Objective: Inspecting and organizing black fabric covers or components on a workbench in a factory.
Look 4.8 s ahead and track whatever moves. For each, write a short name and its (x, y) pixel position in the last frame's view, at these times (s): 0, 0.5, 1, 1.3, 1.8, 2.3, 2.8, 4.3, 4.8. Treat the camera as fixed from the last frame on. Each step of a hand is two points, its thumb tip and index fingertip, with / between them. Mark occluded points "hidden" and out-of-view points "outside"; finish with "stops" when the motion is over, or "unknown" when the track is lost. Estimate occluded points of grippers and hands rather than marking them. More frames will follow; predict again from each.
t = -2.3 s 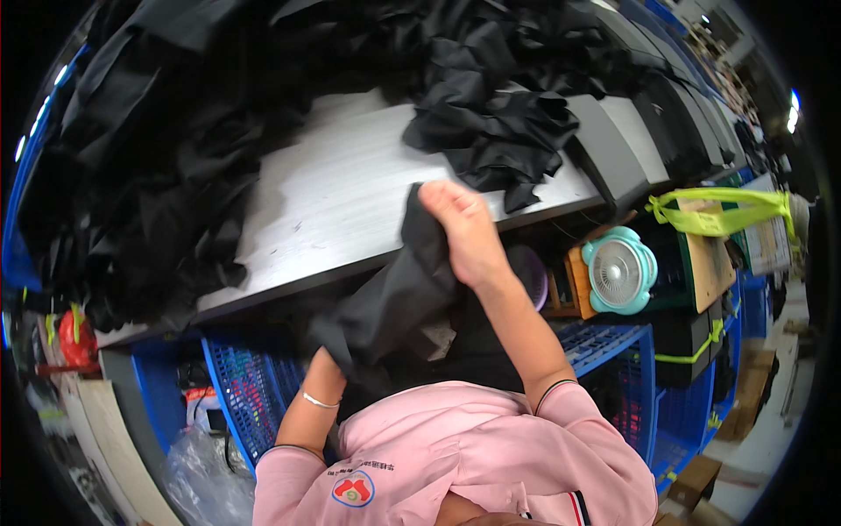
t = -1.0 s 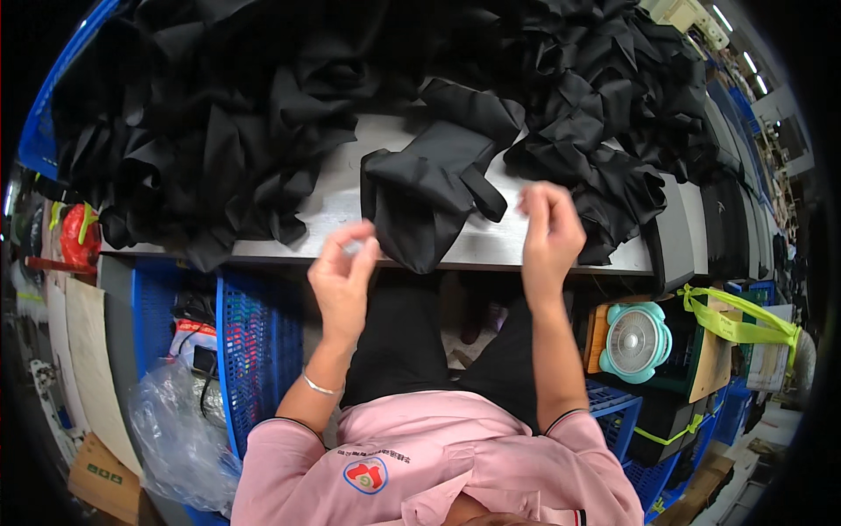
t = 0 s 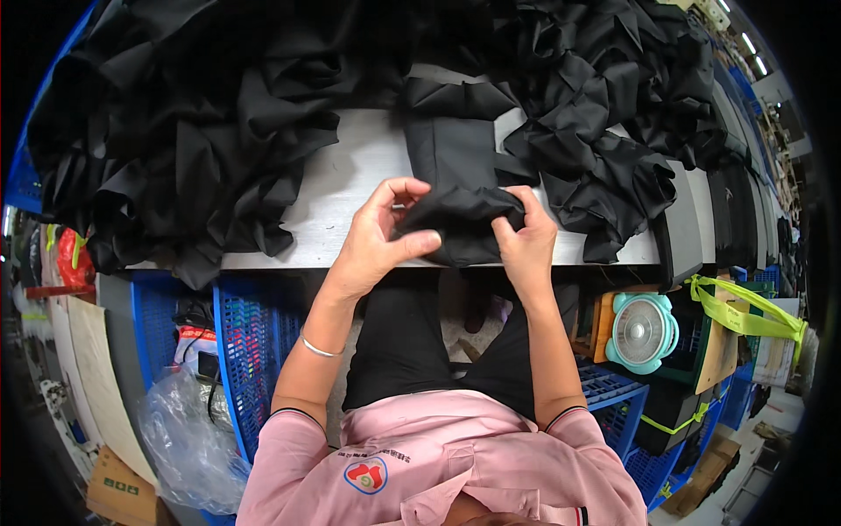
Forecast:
black fabric cover: (456, 171) (451, 178) (453, 190) (456, 197) (453, 154) (462, 160) (460, 165) (462, 176) (462, 176)
flat gray insert panel: hidden hidden hidden hidden hidden hidden (685, 217) (604, 317) (535, 315)
left hand: (431, 231)/(427, 191) (438, 244)/(425, 220) (403, 277)/(400, 245) (401, 252)/(383, 225) (394, 182)/(388, 178) (387, 211)/(385, 170) (457, 135)/(449, 120) (585, 325)/(596, 344) (558, 326)/(564, 310)
right hand: (498, 216)/(504, 194) (489, 215)/(477, 217) (483, 259)/(485, 251) (492, 262)/(504, 249) (513, 195)/(511, 195) (525, 209)/(530, 195) (668, 249)/(687, 243) (578, 374)/(593, 356) (554, 377)/(591, 357)

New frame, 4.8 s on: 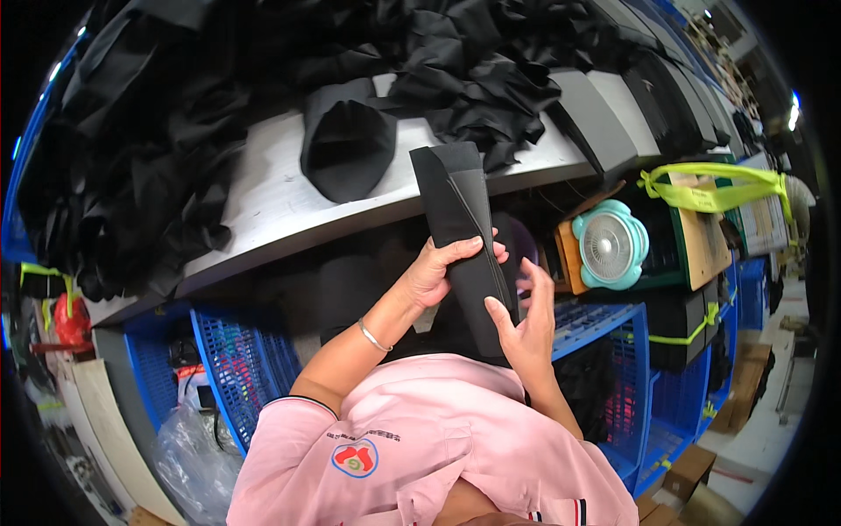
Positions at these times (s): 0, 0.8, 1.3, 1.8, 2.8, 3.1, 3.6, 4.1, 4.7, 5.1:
black fabric cover: (347, 138) (349, 106) (340, 130) (373, 135) (385, 142) (374, 147) (378, 139) (343, 170) (349, 213) (383, 245)
flat gray insert panel: (465, 243) (403, 208) (408, 229) (413, 251) hidden hidden hidden hidden hidden hidden
left hand: (480, 239)/(489, 228) (353, 174)/(375, 134) (400, 223)/(434, 194) (375, 235)/(324, 188) (361, 251)/(340, 203) (355, 244)/(358, 215) (384, 231)/(391, 219) (327, 240)/(318, 236) (314, 221)/(318, 202) (343, 247)/(353, 226)
right hand: (499, 293)/(529, 260) (412, 214)/(410, 194) (387, 219)/(395, 221) (408, 172)/(398, 161) (395, 187)/(395, 164) (389, 228)/(384, 209) (371, 225)/(364, 205) (352, 249)/(352, 244) (389, 291)/(388, 292) (411, 233)/(402, 233)

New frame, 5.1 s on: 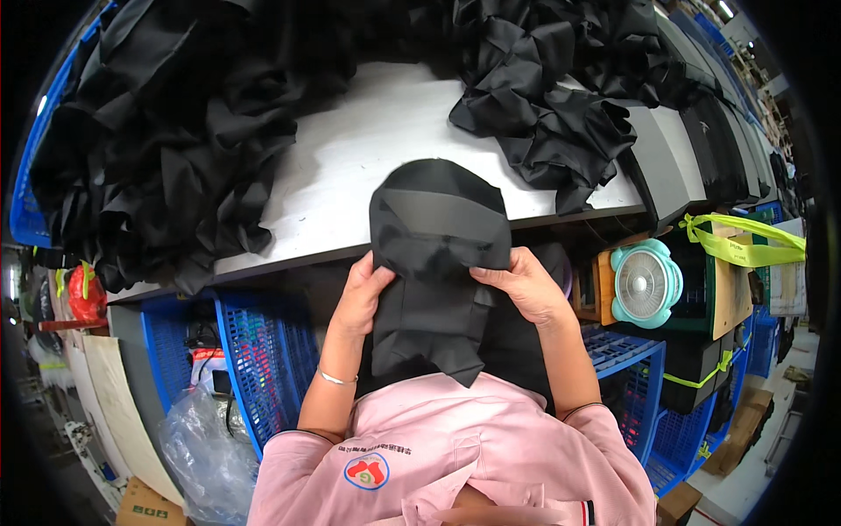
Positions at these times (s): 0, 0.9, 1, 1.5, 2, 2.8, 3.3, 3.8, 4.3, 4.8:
black fabric cover: (436, 270) (427, 276) (428, 270) (456, 298) (588, 409) hidden hidden hidden hidden hidden
black fabric cover: hidden hidden hidden hidden hidden (588, 124) (608, 98) (463, 150) (467, 203) (469, 213)
left hand: (394, 266)/(405, 244) (424, 278)/(418, 262) (426, 276)/(416, 259) (411, 276)/(429, 260) (472, 296)/(476, 283) (465, 291)/(470, 281) (451, 280)/(458, 263) (453, 251)/(389, 181) (483, 303)/(501, 291) (508, 345)/(514, 336)
right hand: (470, 265)/(459, 260) (520, 251)/(507, 240) (502, 298)/(493, 266) (483, 338)/(478, 310) (603, 417)/(600, 413) (592, 267)/(595, 257) (648, 103)/(649, 109) (450, 241)/(451, 227) (448, 273)/(448, 256) (426, 218)/(426, 205)

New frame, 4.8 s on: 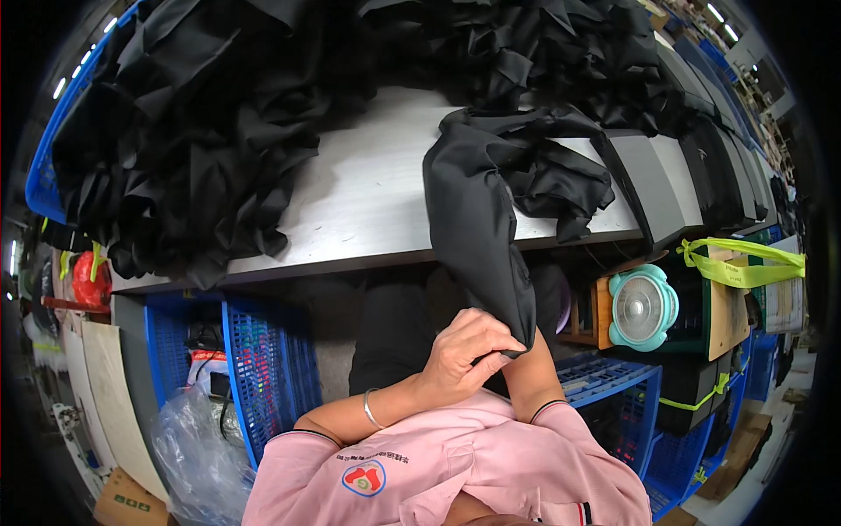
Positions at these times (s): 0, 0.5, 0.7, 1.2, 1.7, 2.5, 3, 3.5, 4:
black fabric cover: (476, 230) (451, 242) (451, 253) (450, 251) (462, 244) (446, 304) (480, 349) (423, 305) (386, 325)
left hand: (507, 355)/(513, 345) (495, 344)/(503, 338) (501, 353)/(508, 348) (476, 323)/(486, 322) (446, 289)/(456, 286) (436, 249)/(437, 252) (455, 335)/(469, 320) (405, 254)/(405, 233) (400, 254)/(402, 220)
right hand: (435, 234)/(436, 221) (429, 233)/(427, 225) (430, 242)/(428, 235) (404, 203)/(400, 199) (413, 219)/(415, 207) (463, 246)/(459, 216) (391, 272)/(396, 284) (383, 335)/(381, 345) (435, 297)/(436, 289)

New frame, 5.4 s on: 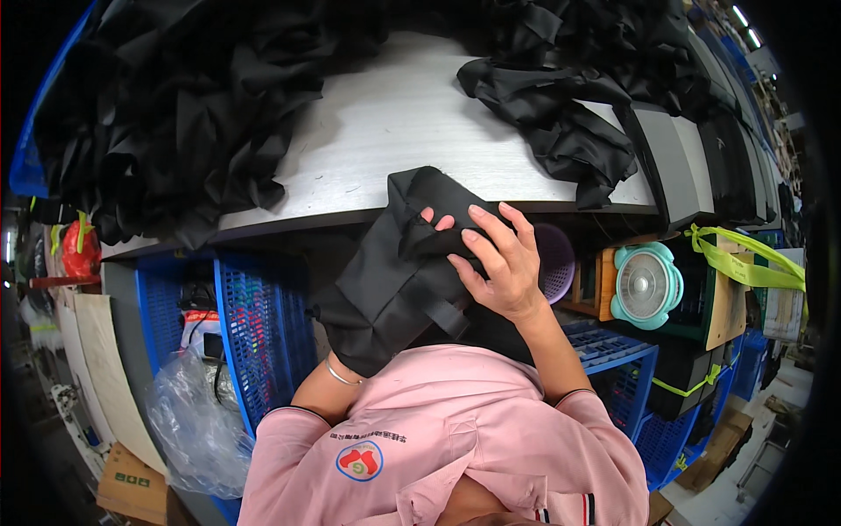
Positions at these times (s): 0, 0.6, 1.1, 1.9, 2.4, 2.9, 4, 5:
black fabric cover: (398, 270) (387, 248) (401, 131) (427, 116) (433, 117) (433, 117) (433, 117) (433, 158)
flat gray insert panel: hidden hidden (670, 159) (670, 159) (659, 149) (712, 161) (455, 244) hidden
left hand: (427, 253)/(424, 206) (377, 258)/(386, 225) (370, 217)/(362, 205) (362, 137)/(355, 131) (363, 200)/(342, 174) (528, 279)/(526, 217) (401, 212)/(392, 188) (415, 278)/(393, 250)
right hand: (455, 256)/(465, 231) (487, 284)/(504, 269) (502, 123)/(504, 116) (504, 151)/(519, 141) (662, 187)/(666, 184) (688, 234)/(703, 212) (488, 301)/(489, 270) (458, 190)/(448, 168)

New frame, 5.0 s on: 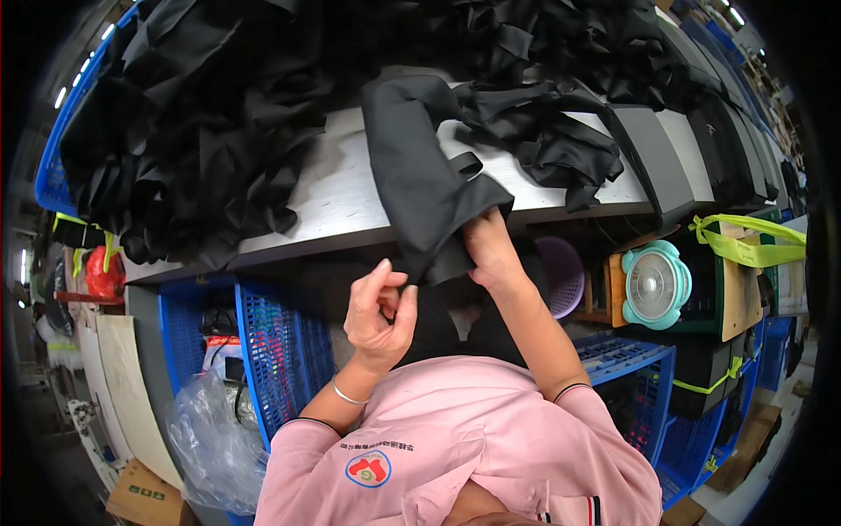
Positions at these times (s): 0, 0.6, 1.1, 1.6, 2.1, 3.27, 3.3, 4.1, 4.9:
black fabric cover: (423, 178) (425, 163) (429, 173) (423, 177) (421, 165) (422, 183) (421, 181) (419, 227) (435, 266)
left hand: (414, 286)/(389, 258) (414, 270)/(434, 268) (423, 267)/(398, 231) (418, 265)/(410, 234) (386, 272)/(369, 237) (426, 266)/(410, 245) (417, 262)/(399, 240) (408, 246)/(412, 239) (403, 257)/(413, 250)
right hand: (450, 205)/(441, 187) (456, 205)/(444, 191) (461, 209)/(442, 195) (457, 210)/(438, 201) (417, 225)/(420, 196) (410, 248)/(421, 250) (408, 247)/(419, 248) (431, 313)/(433, 307) (463, 253)/(461, 246)

